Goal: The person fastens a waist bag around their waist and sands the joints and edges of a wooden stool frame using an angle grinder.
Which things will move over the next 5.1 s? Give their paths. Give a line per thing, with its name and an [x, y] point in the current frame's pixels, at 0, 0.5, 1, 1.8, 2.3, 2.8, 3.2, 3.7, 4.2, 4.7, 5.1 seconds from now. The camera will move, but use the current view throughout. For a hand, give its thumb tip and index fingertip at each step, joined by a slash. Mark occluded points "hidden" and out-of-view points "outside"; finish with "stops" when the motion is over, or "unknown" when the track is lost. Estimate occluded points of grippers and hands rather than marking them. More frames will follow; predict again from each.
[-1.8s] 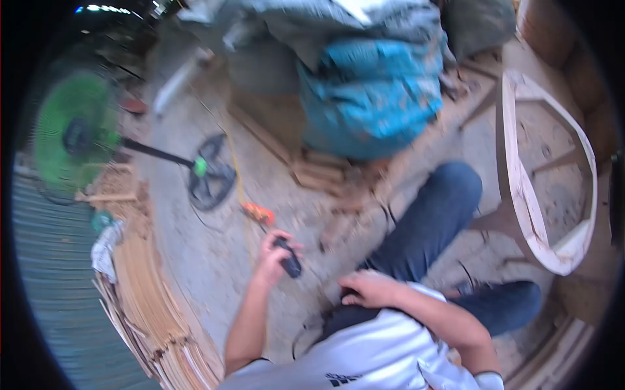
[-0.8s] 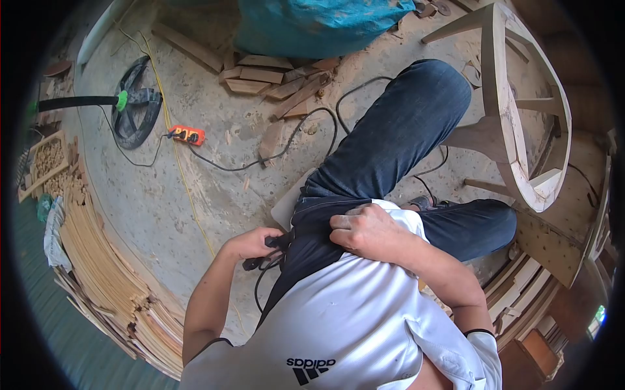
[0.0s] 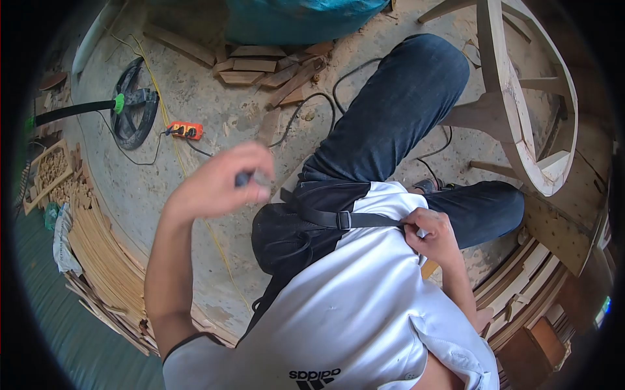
small black device: [244, 179] [236, 249] [227, 268] [268, 248] [232, 257] [263, 207] [273, 225] [286, 238] [290, 247] hidden hidden
left hand: [266, 204]/[279, 176] [265, 237]/[260, 231] [247, 249]/[258, 243] [281, 243]/[284, 229] [239, 262]/[237, 261] [248, 198]/[243, 174] [272, 229]/[254, 216] [284, 250]/[279, 225] [290, 261]/[288, 241] [295, 250]/[276, 232] [289, 230]/[271, 220]
right hand: [407, 227]/[409, 226] [402, 224]/[405, 220] [403, 225]/[405, 220] [372, 214]/[372, 202] [320, 226]/[312, 217] [305, 227]/[298, 217] [300, 208]/[304, 204] [298, 209]/[303, 206] [298, 218]/[305, 216] [298, 230]/[306, 226] [302, 232]/[305, 230]

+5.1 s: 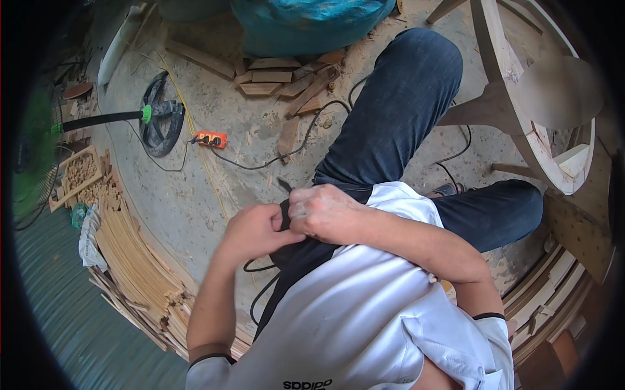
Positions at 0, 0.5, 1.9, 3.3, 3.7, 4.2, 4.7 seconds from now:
angle grinder: hidden hidden hidden [527, 212] [527, 212] [527, 212] [495, 200]
left hand: [294, 229]/[279, 220] [270, 244]/[266, 234] [275, 263]/[276, 263] [549, 170]/[566, 149] [529, 161]/[551, 149] [531, 156]/[559, 150] [526, 150]/[555, 150]
right hand: [305, 231]/[307, 229] [300, 225]/[299, 222] [318, 237]/[321, 228] [530, 305]/[528, 300] [544, 231]/[541, 226] [502, 182]/[496, 184] [480, 185]/[483, 204]

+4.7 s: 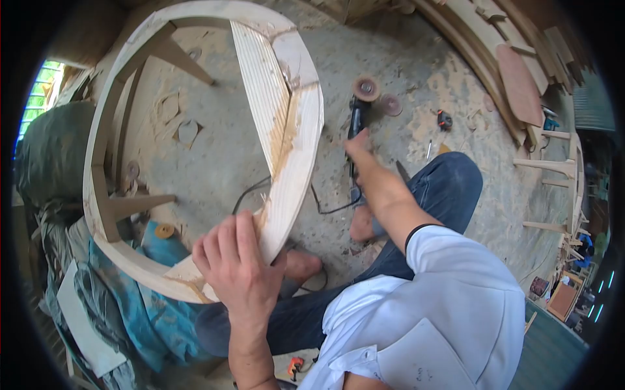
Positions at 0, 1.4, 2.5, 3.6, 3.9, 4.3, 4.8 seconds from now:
wooden stool frame: [203, 151] [203, 151] [175, 159] [184, 172] [184, 175] [186, 178] [188, 193]
angle grinder: [356, 132] [419, 352] [465, 296] [454, 293] [442, 287] [438, 287] [423, 273]
left hand: [267, 248]/[245, 210] [410, 289]/[396, 260] [212, 245]/[205, 216] [210, 287]/[198, 251] [209, 286]/[200, 250] [208, 287]/[198, 249] [204, 288]/[203, 251]
right hand: [340, 138]/[364, 129] [410, 285]/[381, 235] [464, 228]/[426, 199] [455, 238]/[418, 205] [444, 230]/[411, 202] [440, 227]/[408, 199] [428, 208]/[409, 189]

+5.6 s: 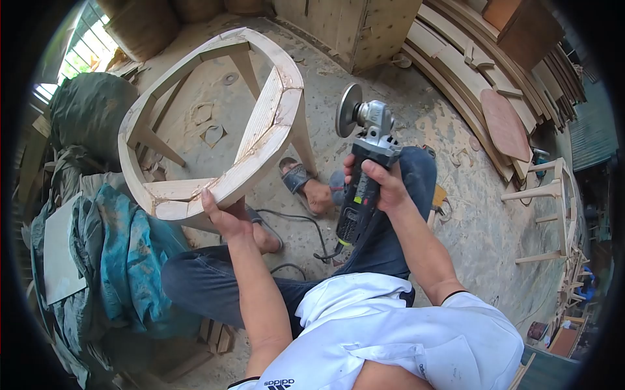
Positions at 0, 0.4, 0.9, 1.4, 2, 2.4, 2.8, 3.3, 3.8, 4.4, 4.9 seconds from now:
angle grinder: [365, 171] [344, 172] [344, 180] [344, 177] [356, 190] [348, 199] [353, 202] [347, 194] [331, 187] [316, 192] [312, 192]
left hand: [201, 193]/[210, 180] [333, 238]/[320, 208] [224, 205]/[234, 189] [237, 189]/[244, 180] [339, 265]/[338, 202] [330, 268]/[329, 213] [333, 267]/[330, 213] [331, 266]/[333, 223] [338, 242]/[322, 215] [332, 238]/[314, 214] [327, 236]/[310, 213]
right hand: [366, 163]/[355, 151] [350, 160]/[333, 157] [357, 162]/[335, 164] [348, 164]/[331, 164] [384, 155]/[359, 157] [372, 169]/[349, 171] [372, 164]/[353, 169] [352, 176]/[340, 178] [318, 202]/[321, 180] [300, 205]/[328, 179] [297, 204]/[324, 179]

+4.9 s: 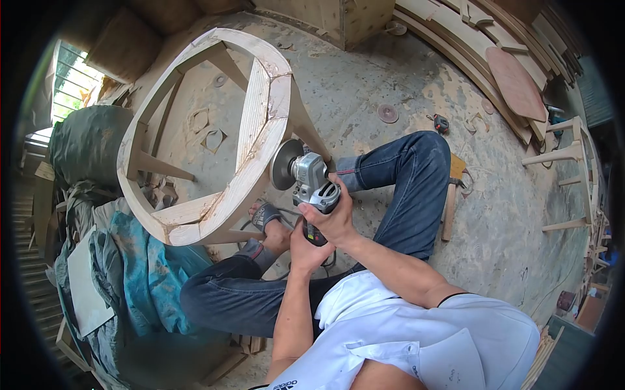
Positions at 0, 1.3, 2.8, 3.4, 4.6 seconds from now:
angle grinder: [314, 191] [316, 190] [323, 186] [322, 186] [325, 175]
left hand: [338, 236]/[317, 213] [339, 237]/[320, 218] [339, 231]/[319, 213] [340, 232]/[319, 210] [349, 223]/[327, 203]
right hand: [298, 208]/[324, 175] [302, 203]/[323, 180] [307, 199]/[329, 172] [306, 197]/[327, 175] [309, 186]/[328, 170]

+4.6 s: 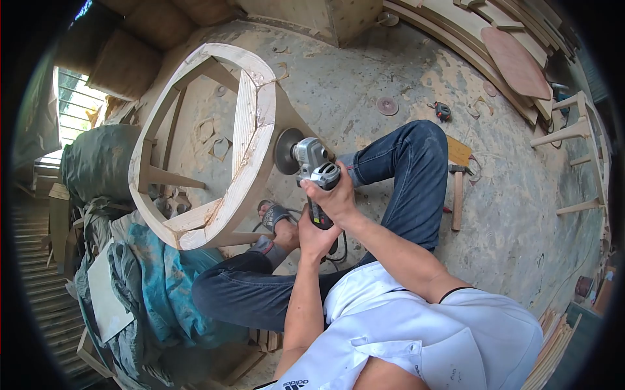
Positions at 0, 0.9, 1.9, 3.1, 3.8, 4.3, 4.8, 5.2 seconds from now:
angle grinder: [318, 174] [323, 163] [316, 170] [323, 160] [321, 169] [323, 166] [318, 164] [314, 157]
left hand: [345, 219]/[325, 201] [348, 209]/[327, 190] [344, 212]/[320, 192] [345, 206]/[321, 184] [342, 211]/[318, 190] [346, 210]/[323, 190] [345, 205]/[320, 187] [345, 198]/[319, 179]
right hand: [301, 186]/[321, 169] [309, 170]/[321, 159] [300, 185]/[324, 157] [308, 164]/[323, 156] [304, 182]/[324, 164] [306, 177]/[322, 161] [302, 174]/[324, 151] [299, 167]/[318, 145]

